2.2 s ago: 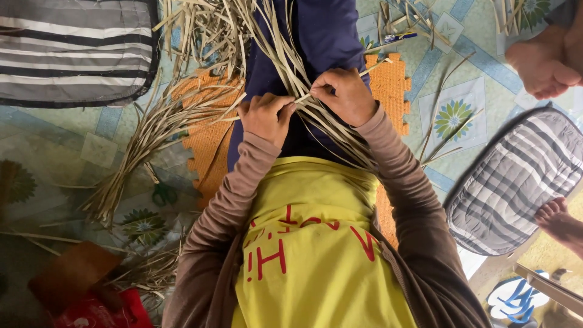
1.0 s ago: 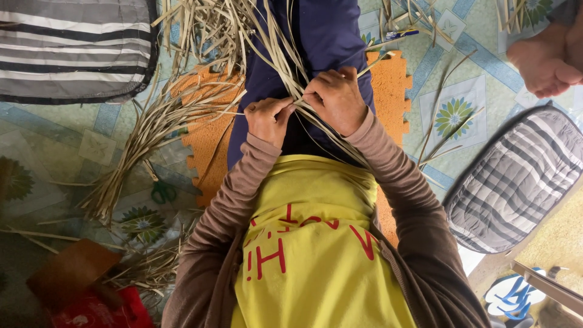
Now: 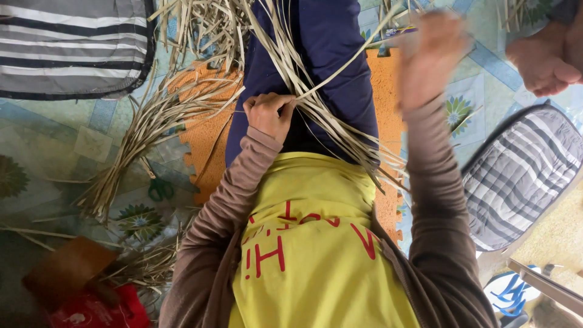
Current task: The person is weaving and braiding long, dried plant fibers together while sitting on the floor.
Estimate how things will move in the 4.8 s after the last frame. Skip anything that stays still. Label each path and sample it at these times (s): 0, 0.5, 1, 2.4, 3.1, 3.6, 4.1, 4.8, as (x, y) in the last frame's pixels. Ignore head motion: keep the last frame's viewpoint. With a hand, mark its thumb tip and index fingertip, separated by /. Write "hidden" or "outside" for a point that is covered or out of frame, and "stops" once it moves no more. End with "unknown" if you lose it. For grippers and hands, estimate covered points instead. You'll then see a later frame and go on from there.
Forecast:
right hand: (401, 37)/(416, 11) (309, 115)/(316, 106) (309, 115)/(314, 110) (303, 86)/(313, 90) (301, 89)/(300, 85) (309, 108)/(314, 112) (312, 113)/(308, 111) (315, 105)/(316, 100)

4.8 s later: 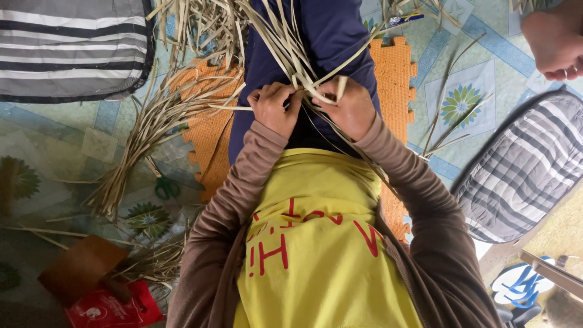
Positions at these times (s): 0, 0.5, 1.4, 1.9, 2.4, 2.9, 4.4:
right hand: (316, 98)/(318, 93) (313, 97)/(316, 100) (307, 72)/(320, 80) (305, 74)/(325, 71) (297, 81)/(301, 76) (313, 98)/(315, 98) (304, 83)/(321, 103)

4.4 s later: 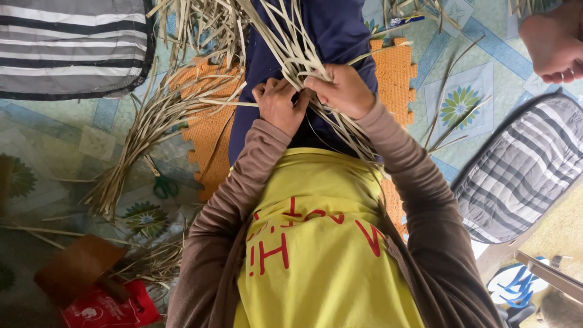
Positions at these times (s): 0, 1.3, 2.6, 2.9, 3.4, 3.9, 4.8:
left hand: (308, 84)/(301, 97) (310, 88)/(297, 98) (308, 84)/(296, 100) (310, 88)/(303, 79) (313, 85)/(304, 80) (315, 89)/(303, 79) (307, 84)/(297, 95)
right hand: (306, 81)/(322, 101) (325, 91)/(327, 92) (322, 99)/(329, 94) (319, 81)/(328, 79) (387, 86)/(381, 48) (320, 77)/(331, 75) (354, 166)/(330, 155)

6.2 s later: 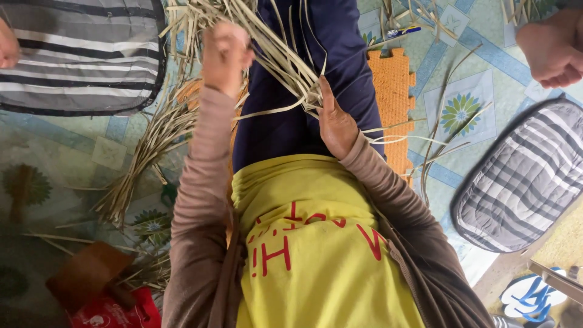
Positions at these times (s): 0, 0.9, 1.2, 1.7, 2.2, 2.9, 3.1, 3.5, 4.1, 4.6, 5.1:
partly woven bundle of dried fiber strips: (310, 95) (309, 92) (311, 93) (308, 93) (309, 94) (311, 97) (311, 94) (308, 91) (315, 96) (322, 89) (321, 102)
left hand: (237, 38)/(229, 30) (303, 117)/(303, 99) (311, 129)/(310, 130) (301, 92)/(298, 95) (305, 101)/(302, 97) (304, 95)/(301, 93) (305, 92)/(299, 94) (302, 86)/(294, 87) (309, 96)/(303, 95) (325, 92)/(319, 90) (299, 109)/(300, 104)
right hand: (322, 112)/(326, 80) (312, 99)/(311, 99) (307, 103)/(313, 105) (307, 103)/(313, 109) (312, 99)/(317, 108) (310, 112)/(318, 117) (312, 118)/(317, 119) (390, 158)/(382, 158) (407, 216)/(406, 188) (315, 116)/(332, 87) (333, 106)/(337, 86)

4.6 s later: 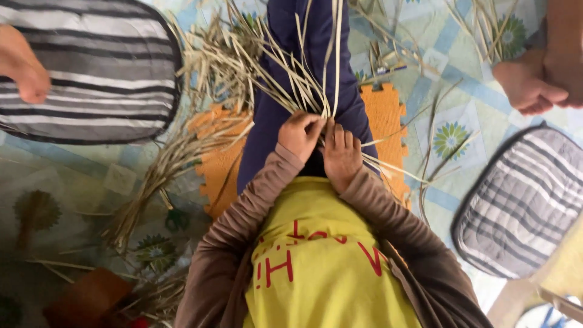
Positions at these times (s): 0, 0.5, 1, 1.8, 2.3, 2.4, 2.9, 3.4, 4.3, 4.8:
partly woven bundle of dried fiber strips: (322, 120) (322, 132) (321, 132) (317, 138) (320, 137) (320, 137) (317, 132) stops
left hand: (324, 122)/(319, 121) (302, 138)/(303, 134) (293, 132)/(290, 131) (314, 132)/(313, 119) (315, 134)/(315, 124) (315, 133)/(316, 124) (313, 130)/(310, 124) (315, 129)/(313, 126) (323, 126)/(323, 123) (320, 126)/(323, 124)
right hand: (317, 145)/(331, 119) (332, 135)/(335, 118) (336, 133)/(334, 112) (314, 161)/(329, 140) (318, 152)/(323, 166) (319, 154)/(321, 162) (315, 145)/(311, 146) (314, 146)/(310, 146) (315, 140)/(314, 147) (315, 143)/(315, 147)

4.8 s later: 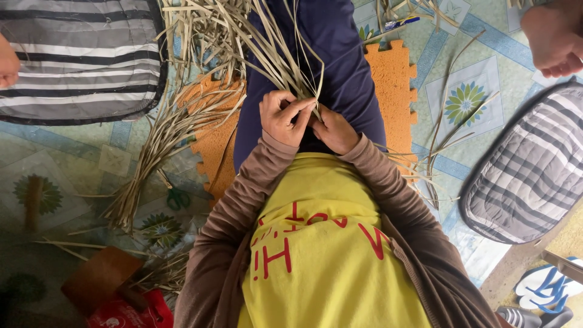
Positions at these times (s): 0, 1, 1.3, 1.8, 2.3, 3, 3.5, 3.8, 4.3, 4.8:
partly woven bundle of dried fiber strips: (311, 102) (305, 104) (298, 92) (314, 107) (316, 109) (317, 107) (319, 107) (319, 106) (316, 106) (309, 107)
left hand: (314, 101)/(317, 98) (275, 64)/(295, 84) (255, 48)/(275, 61) (290, 56)/(302, 68) (262, 2)/(211, 5) (313, 110)/(302, 104) (323, 108)/(310, 103) (327, 91)/(316, 93) (258, 13)/(254, 14) (296, 116)/(290, 115)
right hand: (311, 116)/(311, 120) (333, 108)/(316, 140) (366, 146)/(371, 157) (323, 153)/(329, 134) (322, 133)/(322, 129) (320, 129)/(323, 126) (322, 128)/(324, 125) (324, 126)/(326, 123) stops

